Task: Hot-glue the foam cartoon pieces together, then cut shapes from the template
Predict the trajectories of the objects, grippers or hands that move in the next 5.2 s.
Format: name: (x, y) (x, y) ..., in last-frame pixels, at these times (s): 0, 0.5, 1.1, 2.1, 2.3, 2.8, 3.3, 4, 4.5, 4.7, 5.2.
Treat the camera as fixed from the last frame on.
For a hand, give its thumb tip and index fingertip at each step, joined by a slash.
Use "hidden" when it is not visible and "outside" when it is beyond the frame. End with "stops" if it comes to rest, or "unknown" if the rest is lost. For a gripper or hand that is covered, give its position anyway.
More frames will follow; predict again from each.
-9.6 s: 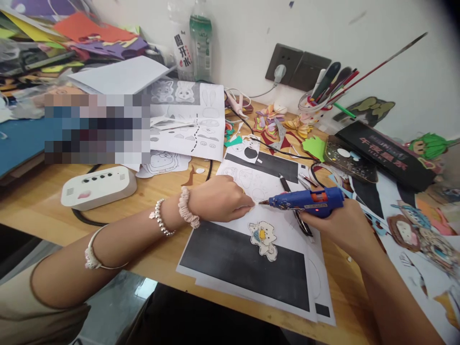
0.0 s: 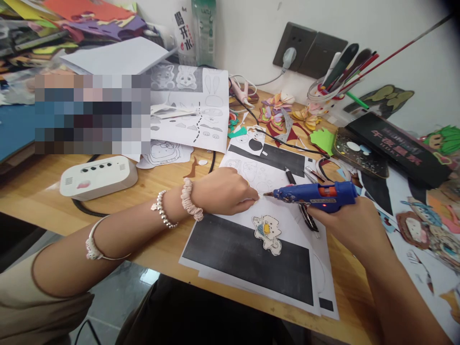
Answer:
blue hot glue gun: (322, 196) (349, 175) (331, 167) (297, 158) (296, 159) (300, 161) stops
foam cartoon duck cutout: (267, 233) (267, 233) (267, 233) (267, 233) (267, 233) (267, 233) (267, 233) (266, 236) (276, 217) (283, 211) (306, 223)
small white foam piece: (261, 199) (258, 198) (254, 194) (268, 190) (268, 196) (270, 208) (308, 187) (310, 190) (309, 193) (312, 198) (331, 233)
left hand: (253, 200)/(252, 202) (253, 198)/(255, 192) (251, 192)/(252, 192) (266, 181)/(266, 185) (271, 185)/(271, 188) (271, 198)/(268, 182) (274, 212)/(272, 200) (270, 234)/(265, 218) (276, 211)/(272, 200) (283, 210)/(280, 202) (265, 227)/(303, 225)
right hand: (308, 205)/(318, 207) (327, 179)/(334, 189) (323, 176)/(328, 177) (299, 161)/(306, 171) (303, 161)/(311, 165) (276, 202)/(274, 203) (318, 183)/(317, 184) (319, 188)/(318, 189) (319, 191)/(319, 193) (323, 199)/(327, 199) (333, 261)/(353, 247)

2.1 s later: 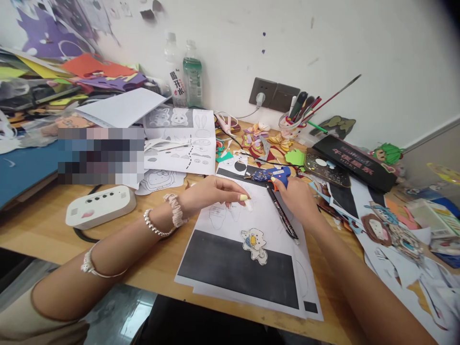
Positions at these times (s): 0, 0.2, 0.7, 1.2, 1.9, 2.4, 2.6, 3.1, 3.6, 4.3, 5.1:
foam cartoon duck cutout: (254, 244) (254, 244) (254, 244) (254, 244) (251, 246) (258, 228) (261, 222) (276, 228) (271, 229) (262, 223) (261, 224)
small white foam piece: (249, 205) (247, 210) (250, 220) (280, 200) (282, 202) (281, 205) (281, 208) (293, 234) (279, 232) (275, 224) (273, 225)
left hand: (246, 198)/(247, 201) (249, 201)/(250, 203) (251, 211)/(248, 199) (256, 223)/(254, 214) (254, 244)/(250, 230) (256, 222)/(253, 213) (260, 221)/(258, 214) (245, 236)/(269, 229) (254, 233)/(266, 229) (262, 227)/(261, 217) (262, 227)/(262, 217)
right hand: (275, 179)/(283, 186) (278, 178)/(286, 181) (254, 214)/(253, 215) (285, 196)/(287, 197) (287, 200)/(288, 201) (287, 203)/(289, 204) (289, 208)/(292, 208) (298, 257)/(303, 241) (290, 243)/(289, 234) (284, 233)/(285, 222) (281, 231)/(281, 222)

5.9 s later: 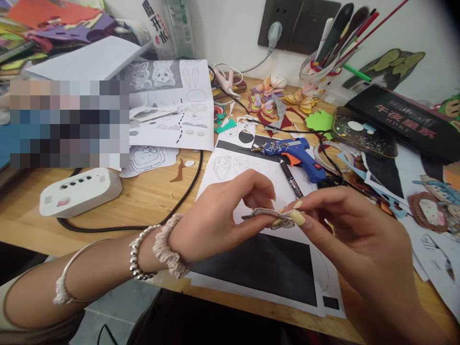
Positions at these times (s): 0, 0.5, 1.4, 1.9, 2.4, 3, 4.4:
foam cartoon duck cutout: (273, 217) (277, 216) (273, 215) (273, 214) (273, 214) (280, 198) (252, 190)
small white foam piece: (287, 214) (289, 206) (283, 201) (283, 201) (282, 202) (286, 228) hidden
left hand: (279, 222)/(274, 201) (279, 218)/(273, 197) (277, 215)/(271, 186) (278, 215)/(272, 186) (278, 216)/(271, 186) (270, 245)/(281, 250) (252, 214)/(259, 215)
right hand: (297, 215)/(299, 210) (297, 217)/(296, 208) (292, 217)/(288, 218) (293, 217)/(290, 218) (292, 216)/(288, 216) (300, 210)/(300, 196) (298, 157)/(305, 158)

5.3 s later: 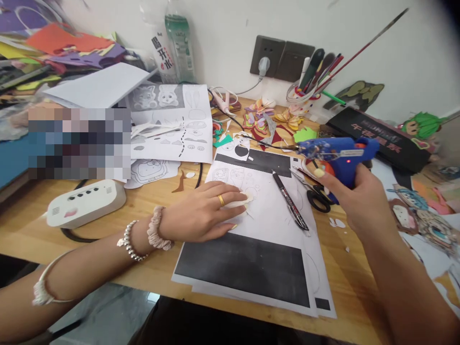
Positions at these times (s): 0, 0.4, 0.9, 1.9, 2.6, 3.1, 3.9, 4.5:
blue hot glue gun: (339, 156) (312, 187) (311, 197) (301, 200) (301, 200) (301, 199) (304, 200) (305, 200)
right hand: (318, 171)/(326, 171) (305, 201)/(333, 207) (307, 211)/(327, 216) (302, 214)/(328, 221) (302, 214)/(329, 221) (302, 213)/(330, 222) (305, 211)/(325, 218) (305, 212)/(327, 218)

